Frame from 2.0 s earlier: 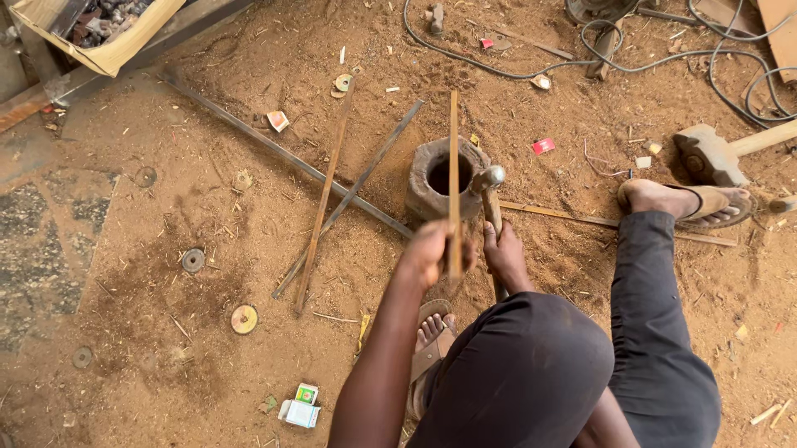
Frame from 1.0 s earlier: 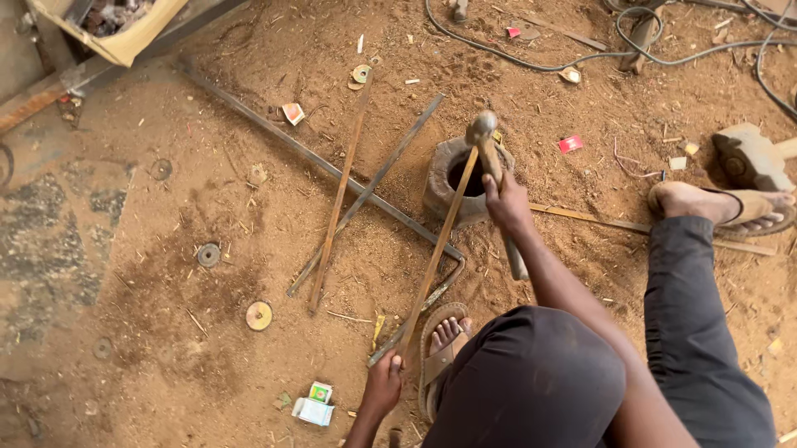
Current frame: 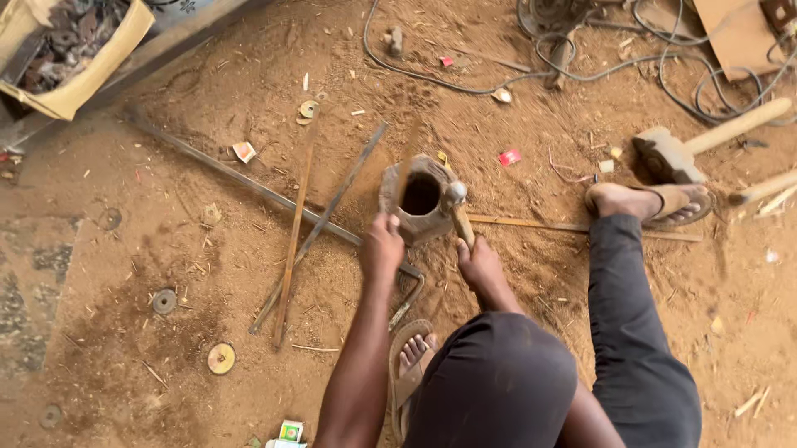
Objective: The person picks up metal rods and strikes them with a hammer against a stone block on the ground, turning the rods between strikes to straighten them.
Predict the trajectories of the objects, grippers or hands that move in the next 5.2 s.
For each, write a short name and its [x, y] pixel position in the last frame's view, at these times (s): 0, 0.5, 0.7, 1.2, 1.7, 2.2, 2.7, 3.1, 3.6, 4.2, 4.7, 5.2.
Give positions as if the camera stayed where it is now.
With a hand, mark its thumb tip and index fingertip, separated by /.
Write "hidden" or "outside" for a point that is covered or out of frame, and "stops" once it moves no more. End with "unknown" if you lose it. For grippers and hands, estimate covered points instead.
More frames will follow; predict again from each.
ball-peen hammer with wooden handle: [463, 224] [461, 222] [463, 220] [466, 221] [466, 223] [464, 177] [431, 177] [443, 174] [443, 163] [458, 217] [461, 219] [465, 222]
rusty flat metal rod: [402, 174] [302, 178] [397, 169] [425, 156] [418, 172] [402, 231] [408, 241] [407, 238] [403, 240] [418, 182] [419, 170] [409, 195]
left hand: [395, 221]/[390, 223] [337, 157]/[345, 141] [401, 184]/[405, 184] [424, 183]/[439, 171] [414, 239]/[427, 243] [383, 323]/[375, 322] [383, 328]/[379, 328] [366, 349]/[364, 333] [361, 368]/[356, 359] [416, 204]/[437, 210] [416, 182]/[437, 196] [407, 295]/[406, 311]
right hand: [459, 237]/[470, 243] [460, 237]/[470, 243] [462, 238]/[469, 243] [462, 237]/[471, 242] [462, 239]/[470, 243] [465, 198]/[465, 201] [431, 193]/[441, 197] [440, 193]/[444, 198] [444, 182]/[449, 186] [457, 234]/[463, 243] [455, 236]/[464, 243] [466, 242]/[470, 241]

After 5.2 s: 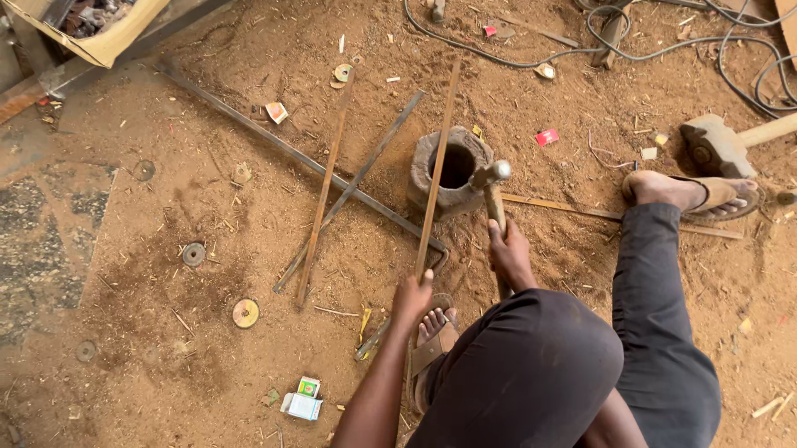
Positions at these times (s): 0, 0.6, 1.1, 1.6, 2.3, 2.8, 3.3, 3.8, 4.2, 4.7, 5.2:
ball-peen hammer with wooden handle: [494, 207] [474, 161] [474, 149] [477, 155] [472, 122] [485, 116] [466, 123] [486, 130] [498, 197] stops
rusty flat metal rod: [437, 174] [437, 201] [425, 226] [427, 230] [418, 243] [417, 240] [414, 244] [415, 237] [441, 177] [459, 143] [459, 141]
left hand: [426, 275]/[424, 291] [420, 287]/[427, 301] [395, 312]/[399, 338] [390, 323]/[395, 337] [375, 348]/[376, 375] [371, 348]/[372, 369] [371, 348]/[371, 377] [372, 348]/[377, 375] [425, 221]/[440, 234] [453, 153]/[469, 167] [453, 147]/[468, 167]
right hand: [494, 227]/[497, 226] [470, 176]/[475, 168] [471, 166]/[474, 174] [471, 174]/[479, 174] [473, 133]/[476, 143] [488, 124]/[486, 143] [468, 137]/[471, 142] [486, 145]/[489, 160] [496, 216]/[507, 223] stops

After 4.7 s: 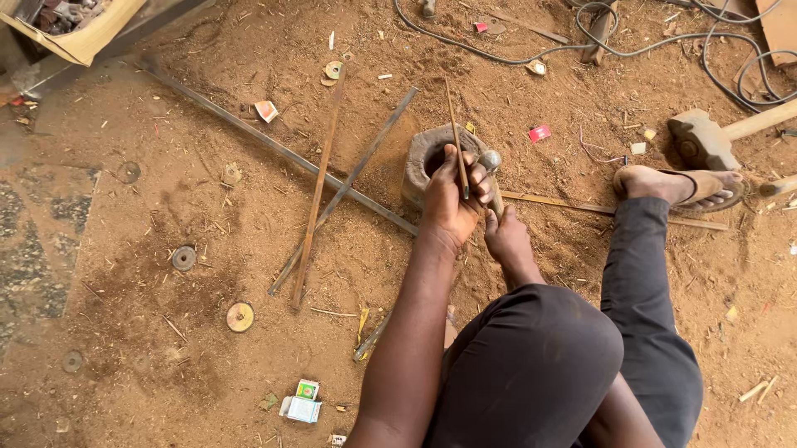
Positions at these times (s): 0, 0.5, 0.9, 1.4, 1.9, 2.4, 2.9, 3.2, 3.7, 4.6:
ball-peen hammer with wooden handle: [496, 199] [491, 199] [482, 194] [460, 155] [467, 138] [495, 196] [489, 200] stops
rusty flat metal rod: [456, 139] [457, 137] [441, 158] [420, 222] [424, 232] [435, 182] [446, 119] [449, 112] [450, 113] [458, 115]
left hand: [450, 149]/[467, 163] [451, 143]/[465, 163] [432, 241]/[439, 244] [409, 290]/[410, 302] [390, 337]/[391, 357] [422, 265]/[425, 268] [443, 142]/[461, 149] [449, 127]/[462, 138] [443, 129]/[462, 142] [439, 122]/[480, 142]
right hand: [490, 212]/[504, 215] [487, 214]/[501, 217] [480, 214]/[483, 210] [460, 187]/[483, 167] [462, 152]/[474, 139] [490, 214]/[500, 220] [487, 217]/[502, 219] stops

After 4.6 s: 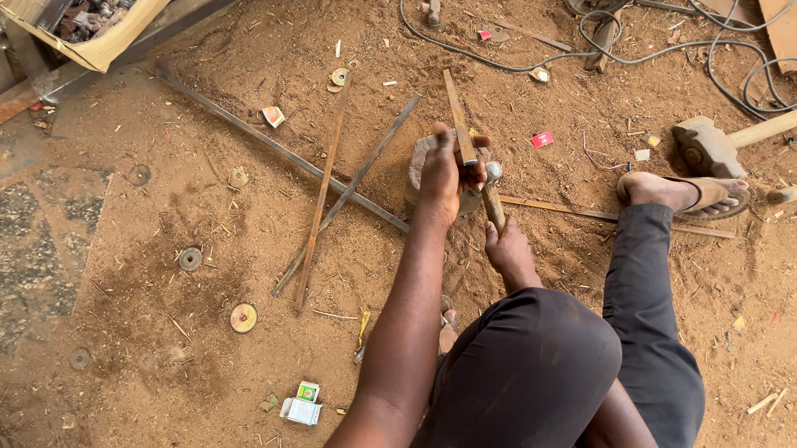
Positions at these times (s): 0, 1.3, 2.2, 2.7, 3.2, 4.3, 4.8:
ball-peen hammer with wooden handle: [493, 207] [468, 160] [496, 182] [495, 205] [497, 205] [491, 169] [474, 168]
rusty flat metal rod: [457, 117] [428, 229] [438, 207] [447, 153] [461, 128] [449, 121] [448, 114]
left hand: [438, 124]/[481, 145] [403, 329]/[407, 344] [403, 320]/[399, 314] [443, 178]/[463, 188] [449, 139]/[487, 150] [440, 212]/[444, 219] [440, 201]/[447, 213]
right hand: [491, 226]/[506, 225] [465, 177]/[469, 176] [489, 197]/[495, 209] [494, 224]/[509, 224] [492, 221]/[506, 224] [489, 192]/[492, 201] [476, 191]/[478, 194]

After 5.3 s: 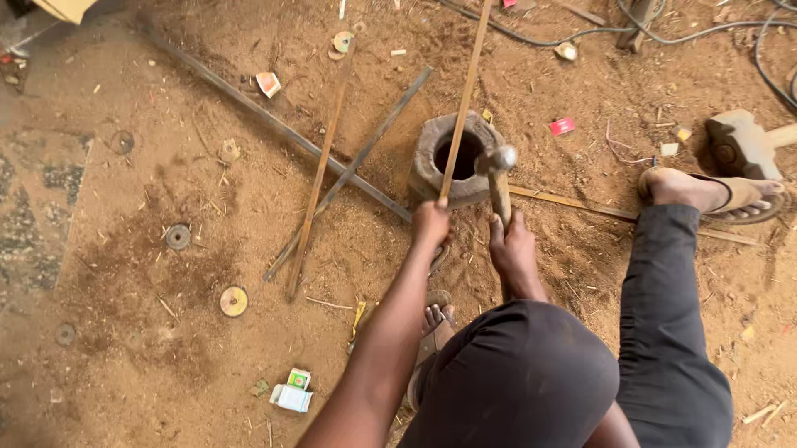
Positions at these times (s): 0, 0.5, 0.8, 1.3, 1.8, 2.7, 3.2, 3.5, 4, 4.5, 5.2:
ball-peen hammer with wooden handle: [499, 195] [505, 209] [504, 213] [506, 211] [506, 213] [498, 147] [486, 164] [486, 189] [496, 210] [502, 214] [501, 217]
rusty flat metal rod: [466, 100] [483, 110] [485, 101] [485, 120] [464, 141] [435, 226] [432, 235] [433, 214] [448, 160] [464, 125] [458, 135]
left hand: [445, 207]/[450, 214] [474, 145]/[498, 153] [479, 129]/[497, 139] [487, 159]/[490, 171] [442, 240]/[446, 263] [387, 336]/[390, 355] [390, 335]/[390, 358] [400, 320]/[398, 322] [443, 203]/[462, 212] [452, 149]/[482, 161] [456, 238]/[465, 244]
right hand: [497, 220]/[500, 222] [500, 226]/[509, 233] [500, 226]/[509, 233] [501, 229]/[507, 236] [501, 234]/[502, 244] [496, 169]/[496, 178] [482, 189]/[485, 184] [482, 214]/[487, 212] [491, 231]/[504, 233] [495, 232]/[508, 238] [492, 237]/[500, 245]

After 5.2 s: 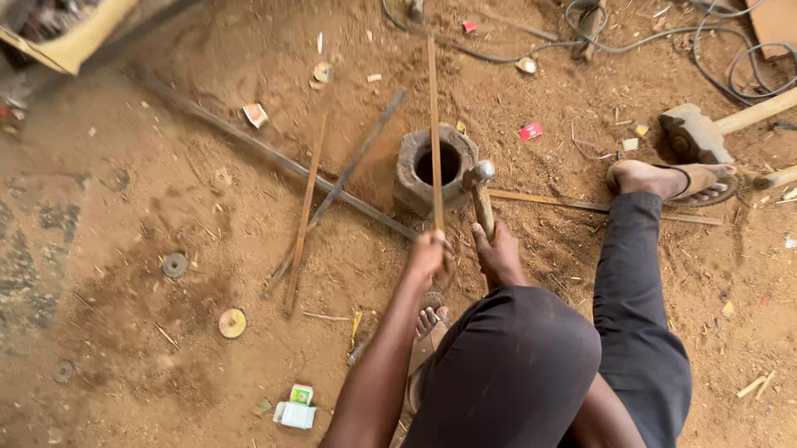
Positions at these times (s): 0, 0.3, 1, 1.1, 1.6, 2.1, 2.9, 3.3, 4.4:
ball-peen hammer with wooden handle: [482, 208] [486, 189] [456, 174] [452, 183] [504, 256] [504, 264] [492, 253] [496, 257] [503, 296]
rusty flat metal rod: [435, 134] [429, 117] [429, 114] [427, 111] [412, 135] [314, 217] stops
rusty flat metal rod: [598, 208] [598, 208] [598, 208] [598, 208] [598, 208] [598, 208] [578, 190] [601, 190] [403, 263]
left hand: [441, 231]/[451, 236] [433, 216]/[439, 221] [425, 205]/[434, 223] [425, 206]/[434, 221] [386, 252]/[388, 252] [383, 264]/[378, 250] [490, 205]/[487, 190] [493, 189]/[495, 187] [325, 338]/[315, 334]
right hand: [475, 227]/[484, 235] [479, 209]/[487, 213] [457, 199]/[461, 201] [452, 202]/[460, 205] [505, 271]/[509, 277] [497, 280]/[504, 289] [490, 273]/[500, 276] [491, 276]/[502, 278] [496, 302]/[500, 308]

